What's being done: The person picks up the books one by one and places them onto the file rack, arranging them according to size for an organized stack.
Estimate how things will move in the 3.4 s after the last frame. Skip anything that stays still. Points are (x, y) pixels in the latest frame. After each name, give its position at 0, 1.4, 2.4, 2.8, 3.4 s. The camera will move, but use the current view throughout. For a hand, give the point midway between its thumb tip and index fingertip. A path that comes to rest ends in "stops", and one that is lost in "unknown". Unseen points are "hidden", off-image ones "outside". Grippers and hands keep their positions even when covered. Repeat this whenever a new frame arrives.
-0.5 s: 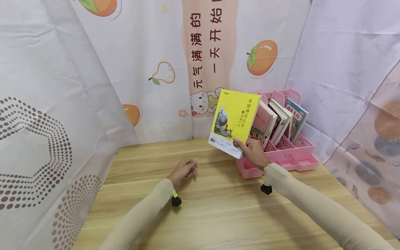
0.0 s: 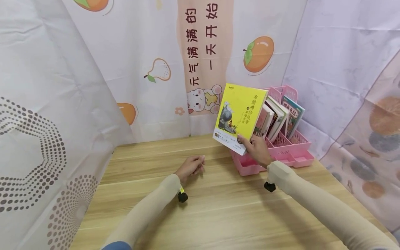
yellow paperback book: (240, 118) (261, 112) (250, 114) (246, 115) hidden
left hand: (208, 161) (242, 159) stops
right hand: (242, 137) (264, 138) (259, 138) (255, 136) unknown

